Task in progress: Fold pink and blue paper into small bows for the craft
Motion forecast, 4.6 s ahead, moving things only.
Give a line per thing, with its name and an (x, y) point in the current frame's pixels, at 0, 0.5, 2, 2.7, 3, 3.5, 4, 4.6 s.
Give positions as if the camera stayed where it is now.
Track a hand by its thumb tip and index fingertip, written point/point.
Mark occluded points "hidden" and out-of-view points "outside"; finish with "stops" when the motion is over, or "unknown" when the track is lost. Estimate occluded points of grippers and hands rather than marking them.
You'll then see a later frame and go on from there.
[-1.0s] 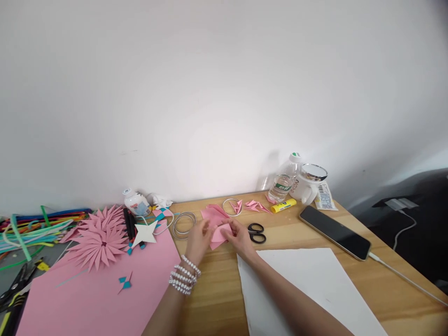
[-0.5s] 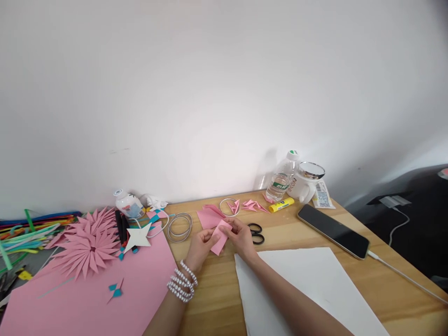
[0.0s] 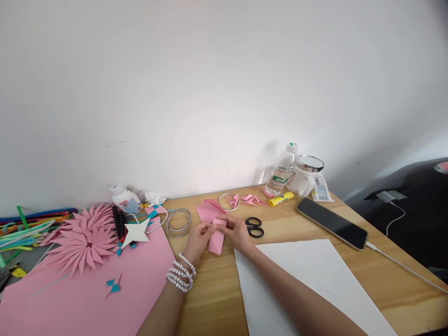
left hand: (219, 227)/(220, 230) (218, 227)/(219, 231) (218, 228)/(220, 227) (215, 226)/(217, 224) (215, 226)/(216, 224) (216, 227)/(216, 226) (217, 228)/(217, 230) (211, 223)/(211, 226)
right hand: (217, 227)/(216, 222) (218, 223)/(218, 222) (222, 226)/(221, 223) (220, 228)/(219, 222) (219, 229)/(219, 223) (219, 230)/(220, 225) (220, 229)/(222, 227) (216, 238)/(215, 229)

